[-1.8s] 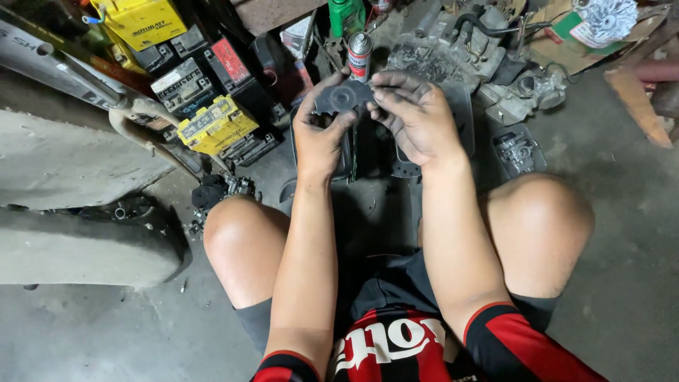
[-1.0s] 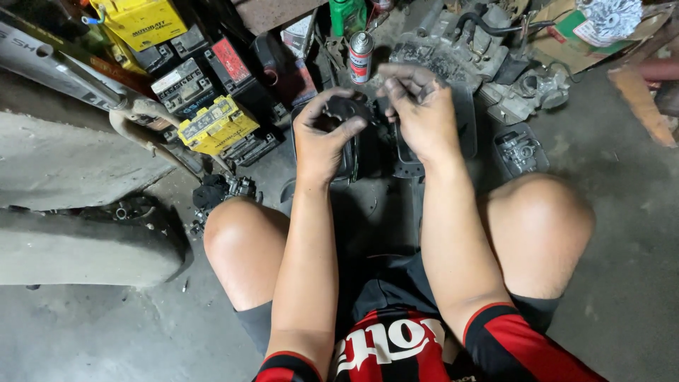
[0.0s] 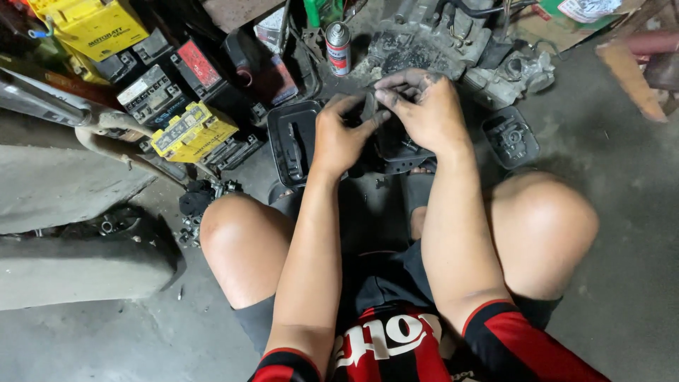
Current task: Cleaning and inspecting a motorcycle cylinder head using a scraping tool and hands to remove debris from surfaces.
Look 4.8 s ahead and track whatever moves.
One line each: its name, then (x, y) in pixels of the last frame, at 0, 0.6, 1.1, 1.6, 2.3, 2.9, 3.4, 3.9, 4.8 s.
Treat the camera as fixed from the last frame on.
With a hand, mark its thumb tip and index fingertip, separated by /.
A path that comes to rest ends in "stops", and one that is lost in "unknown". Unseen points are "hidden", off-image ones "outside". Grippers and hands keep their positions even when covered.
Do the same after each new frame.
dark toothed metal plate: (367, 106) (377, 105) (367, 104) (321, 107) (296, 113) (321, 122) hidden hidden hidden
left hand: (387, 122)/(375, 101) (385, 121)/(356, 70) (388, 122)/(361, 76) (340, 86)/(328, 84) (311, 94)/(303, 92) (332, 127)/(323, 125) (337, 138)/(337, 119) (347, 131)/(353, 125) (326, 104)/(311, 94)
right hand: (383, 95)/(380, 86) (389, 104)/(393, 92) (387, 106)/(396, 93) (394, 107)/(407, 102) (399, 104)/(409, 97) (360, 145)/(369, 146) (363, 144)/(381, 135) (371, 139)/(383, 134) (373, 141)/(378, 150)

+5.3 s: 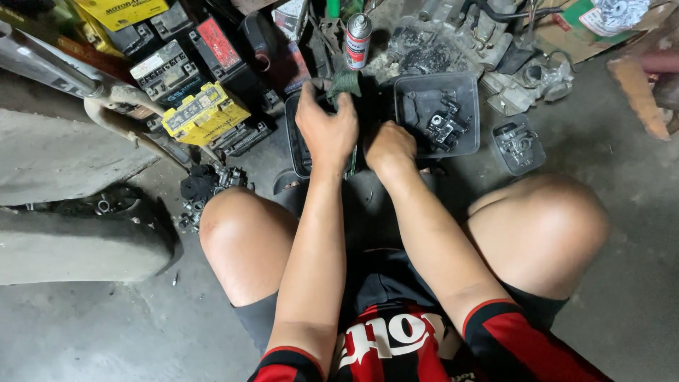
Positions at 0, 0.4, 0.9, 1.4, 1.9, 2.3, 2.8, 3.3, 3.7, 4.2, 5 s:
dark green rag: (344, 86) (343, 84) (347, 84) (350, 88) (398, 110) (398, 129) (366, 142) (356, 129) (359, 140) (362, 149) (362, 149)
dark metal lever arm: (309, 143) (309, 143) (309, 143) (309, 143) (309, 143) (308, 134) (307, 125) (306, 118) (301, 104) (293, 91) (294, 89)
left hand: (345, 96)/(330, 88) (341, 98)/(329, 89) (341, 96)/(329, 88) (341, 99)/(331, 90) (341, 109)/(327, 96) (336, 118)/(319, 104) (312, 132)/(307, 125) (308, 134)/(309, 137) (302, 117)/(299, 113) (300, 102)/(297, 95) (303, 100)/(299, 93)
right hand: (381, 141)/(384, 142) (384, 144)/(395, 125) (376, 133)/(377, 136) (386, 134)/(381, 136) (386, 135)/(381, 133) (386, 133)/(380, 128) (368, 126)/(360, 106) (371, 113)/(372, 89) (369, 123)/(364, 129) (371, 125)/(369, 128) (369, 124)/(371, 123)

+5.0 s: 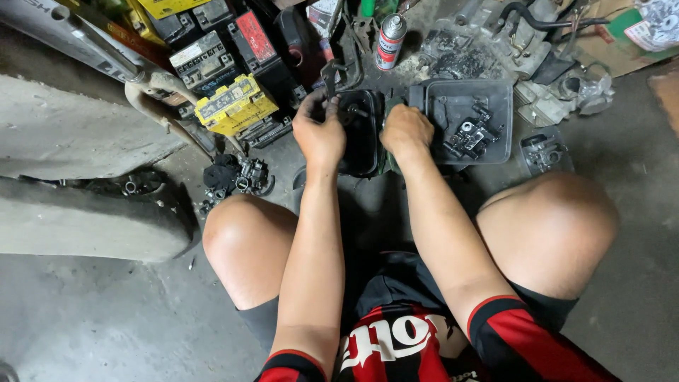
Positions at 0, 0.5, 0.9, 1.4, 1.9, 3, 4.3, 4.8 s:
dark metal lever arm: (330, 89) (332, 89) (331, 89) (344, 91) (339, 112) (350, 117) (317, 80) (320, 82)
small wire brush: hidden (388, 108) (395, 102) (417, 45) (376, 59) (402, 50) (351, 81) (363, 87)
left hand: (335, 101)/(331, 93) (335, 101)/(331, 95) (336, 102)/(333, 97) (339, 103)/(347, 99) (352, 107)/(354, 108) (356, 127)/(348, 98) (302, 91)/(310, 87) (305, 91)/(318, 91)
right hand: (396, 129)/(398, 128) (384, 123)/(403, 124) (394, 109)/(409, 124) (405, 70)/(411, 60) (379, 93)/(382, 87) (386, 85)/(392, 85) (369, 107)/(367, 106) (382, 111)/(378, 107)

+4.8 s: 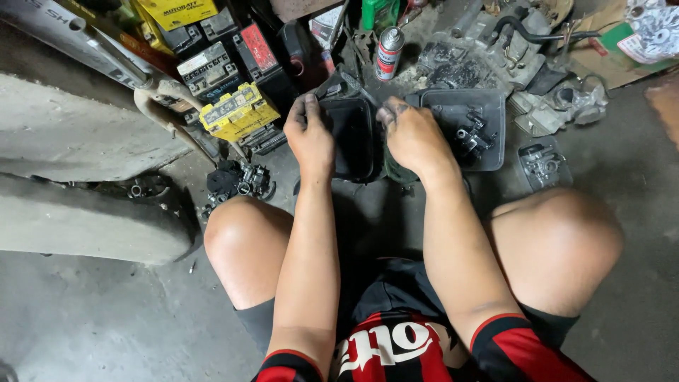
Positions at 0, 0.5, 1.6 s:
left hand: (311, 98)/(323, 98) (306, 102)/(317, 99) (322, 104)/(335, 110)
right hand: (385, 117)/(381, 113) (395, 109)/(397, 108) (368, 106)/(372, 110)

